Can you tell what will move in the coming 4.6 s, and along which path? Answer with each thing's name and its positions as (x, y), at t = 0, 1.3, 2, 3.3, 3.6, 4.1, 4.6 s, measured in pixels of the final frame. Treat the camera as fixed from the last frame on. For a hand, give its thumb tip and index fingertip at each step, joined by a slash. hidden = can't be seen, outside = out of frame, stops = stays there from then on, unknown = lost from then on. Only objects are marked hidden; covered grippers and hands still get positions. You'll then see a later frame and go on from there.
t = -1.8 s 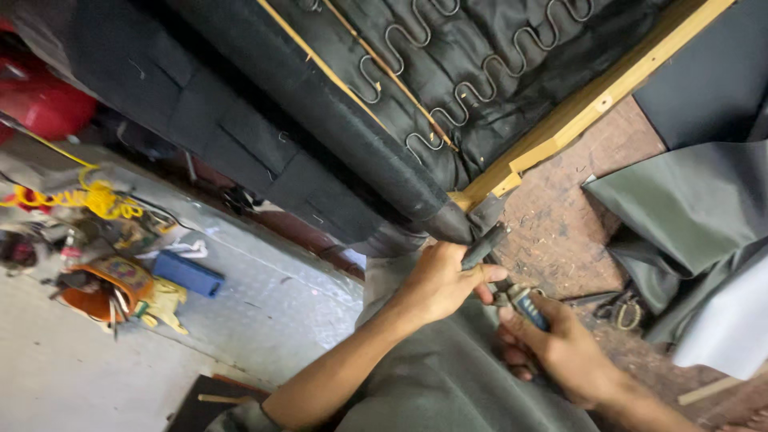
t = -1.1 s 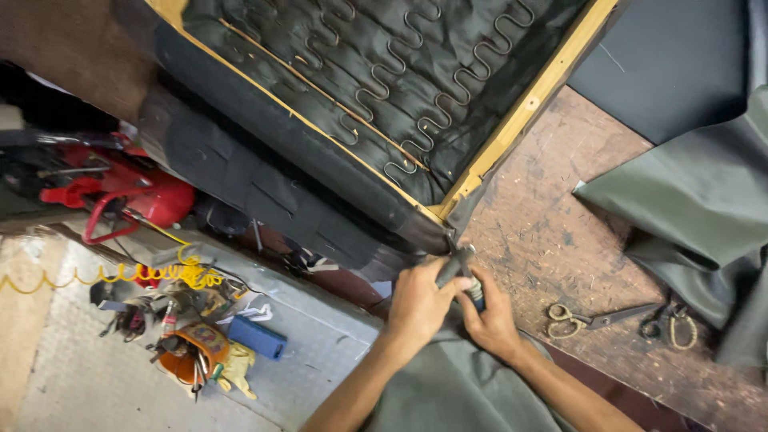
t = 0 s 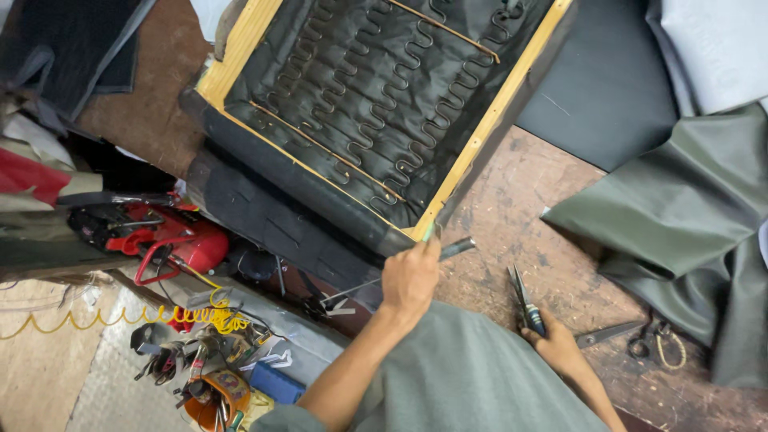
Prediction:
screwdriver with dark metal-capped handle: (437, 256) (520, 195) (538, 236) (550, 254) (551, 257) (537, 236) (488, 146)
blue-handled needle-nose pliers: (530, 314) (531, 316) (543, 309) (687, 350) (597, 330) (712, 390) (729, 320)
left hand: (433, 254)/(434, 243) (556, 203)/(517, 214) (576, 260)/(552, 254) (558, 281)/(529, 265) (559, 283)/(531, 273) (540, 264)/(518, 252) (510, 173)/(491, 175)
right hand: (528, 329)/(534, 310) (527, 334)/(533, 310) (533, 331)/(549, 297) (620, 356)/(711, 333) (604, 352)/(646, 332) (622, 344)/(657, 311) (659, 344)/(759, 291)

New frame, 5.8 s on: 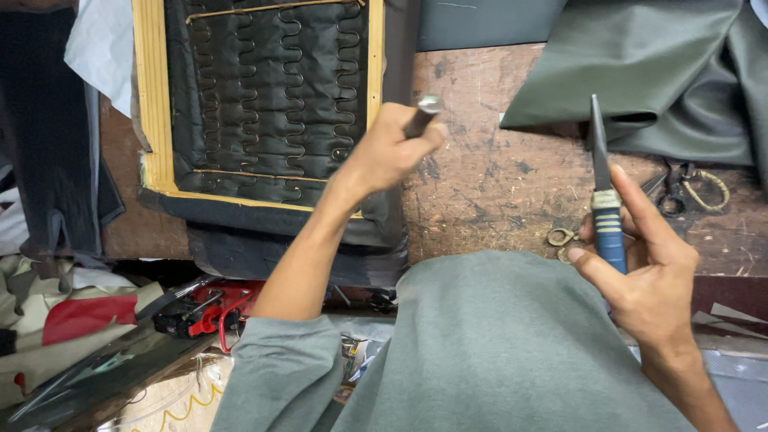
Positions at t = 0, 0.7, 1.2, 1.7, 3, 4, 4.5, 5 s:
screwdriver with dark metal-capped handle: (409, 132) (425, 133) (424, 127) (303, 145) (357, 208) stops
blue-handled needle-nose pliers: (606, 204) (561, 140) (482, 128) (707, 134) (438, 219) (443, 211) (439, 213) (437, 217)
left hand: (444, 130)/(415, 151) (455, 132)/(432, 147) (441, 129)/(433, 138) (291, 101)/(284, 127) (385, 199)/(369, 196) (383, 199)/(365, 200) stops
right hand: (572, 250)/(613, 167) (541, 166)/(564, 82) (512, 156)/(505, 56) (649, 196)/(726, 97) (436, 240)/(435, 234) (446, 224)/(440, 202) (431, 220)/(444, 221) (423, 226)/(434, 224)

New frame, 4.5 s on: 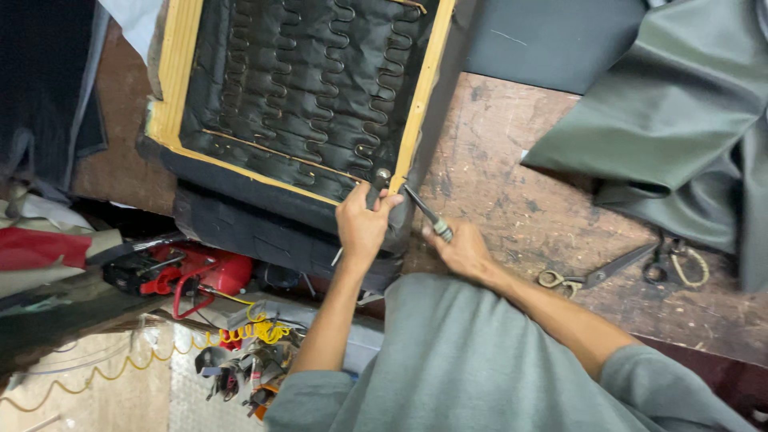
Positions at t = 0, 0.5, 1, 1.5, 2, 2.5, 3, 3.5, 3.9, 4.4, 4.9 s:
blue-handled needle-nose pliers: (440, 227) (439, 231) (435, 238) (454, 220) (439, 233) (439, 243) (447, 236) (460, 239) (456, 234) (441, 238) (500, 224)
left hand: (401, 197)/(382, 193) (404, 201)/(383, 196) (403, 201)/(383, 199) (405, 204)/(385, 202) stops
right hand: (432, 231)/(443, 236) (424, 235)/(433, 236) (426, 250)/(439, 261) (451, 228)/(453, 222) (421, 236)/(427, 238) (424, 251)/(440, 263) (436, 246)/(448, 257) (453, 251)/(469, 258) (438, 243)/(444, 239) (422, 247)/(434, 254) (486, 240)/(481, 223)

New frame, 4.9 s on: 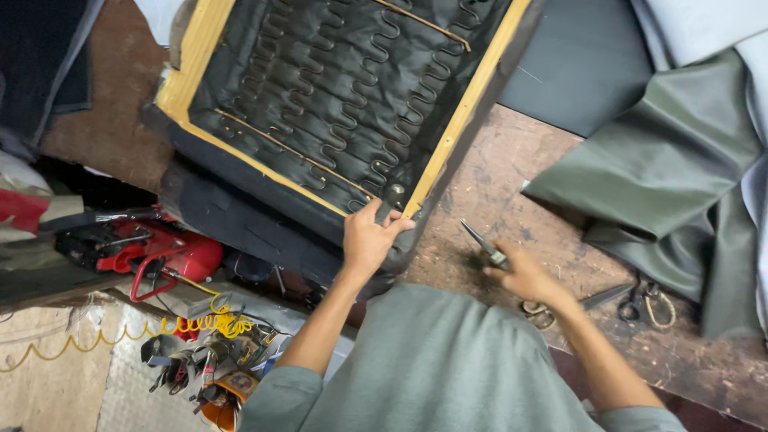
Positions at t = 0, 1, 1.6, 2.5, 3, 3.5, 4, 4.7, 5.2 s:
screwdriver with dark metal-capped handle: (380, 215) (382, 222) (381, 219) (376, 216) (374, 215) (373, 216) (369, 225) (366, 225) (360, 225)
blue-handled needle-nose pliers: (496, 256) (468, 258) (427, 258) (459, 265) (451, 264) (450, 253) (438, 262) (431, 239) (450, 256)
left hand: (414, 224)/(393, 218) (413, 227)/(390, 222) (413, 226)/(391, 222) (406, 224)/(384, 221) (401, 220)/(385, 219) (400, 221)/(386, 218) (394, 222)/(382, 217) (389, 220)/(377, 222) (383, 219)/(371, 219)
right hand: (479, 269)/(477, 252) (443, 268)/(443, 252) (411, 267)/(416, 253) (448, 275)/(439, 266) (434, 274)/(436, 258) (436, 264)/(439, 245) (426, 267)/(431, 262) (436, 247)/(430, 229) (436, 269)/(449, 274)

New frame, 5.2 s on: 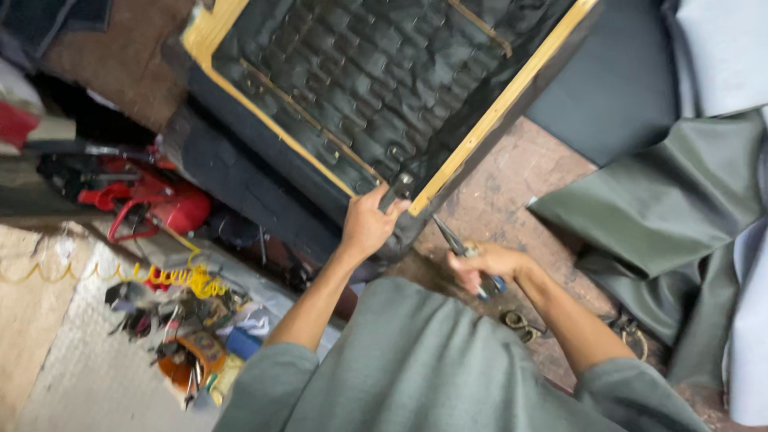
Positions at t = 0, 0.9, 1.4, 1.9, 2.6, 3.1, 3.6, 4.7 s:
screwdriver with dark metal-capped handle: (385, 204) (447, 155) (505, 178) (515, 201) (525, 234) (533, 231) (531, 230) (521, 233)
blue-handled needle-nose pliers: (464, 254) (510, 306) (504, 308) (504, 310) (699, 381) (634, 323) (622, 323) (580, 301)
left hand: (409, 203)/(397, 201) (486, 155)/(452, 170) (539, 187)/(502, 187) (544, 215)/(511, 211) (530, 255)/(519, 249) (537, 254)/(531, 249) (538, 253)/(534, 250) (526, 256)/(521, 250)
right hand: (449, 264)/(460, 273) (497, 316)/(503, 289) (489, 320)/(502, 295) (489, 318)/(503, 299) (631, 347)/(726, 369) (599, 330)/(667, 310) (590, 333)/(654, 314) (563, 327)/(615, 291)

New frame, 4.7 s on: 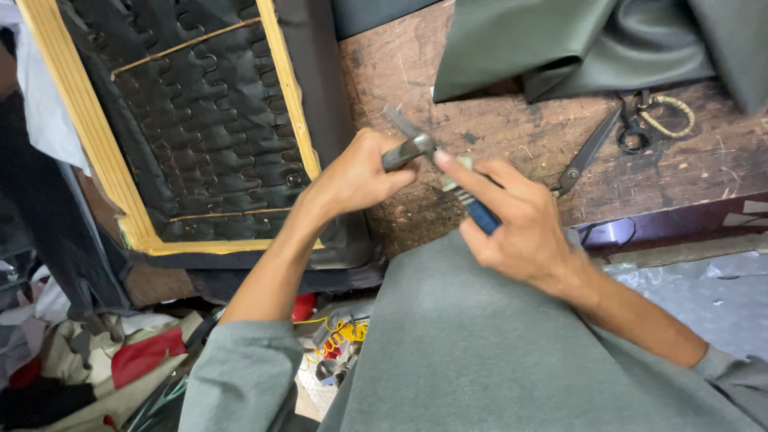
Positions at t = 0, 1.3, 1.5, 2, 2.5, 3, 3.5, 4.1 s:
screwdriver with dark metal-capped handle: (383, 163) (379, 200) (381, 200) (232, 225) (222, 228) (315, 224) (313, 296) (327, 295)
blue-handled needle-nose pliers: (457, 180) (459, 205) (447, 210) (489, 176) (458, 201) (415, 241) (389, 231) (379, 234)
left hand: (409, 173)/(402, 173) (411, 208)/(413, 200) (402, 212)/(410, 198) (225, 213)/(224, 237) (198, 204)/(205, 231) (354, 215)/(332, 222) (331, 305)/(328, 288) (341, 304)/(335, 305)
right hand: (483, 207)/(462, 145) (472, 239)/(448, 195) (482, 238)/(449, 207) (491, 213)/(483, 145) (458, 227)/(444, 177) (430, 264)/(403, 236) (395, 241)/(387, 235) (381, 243)/(374, 238)

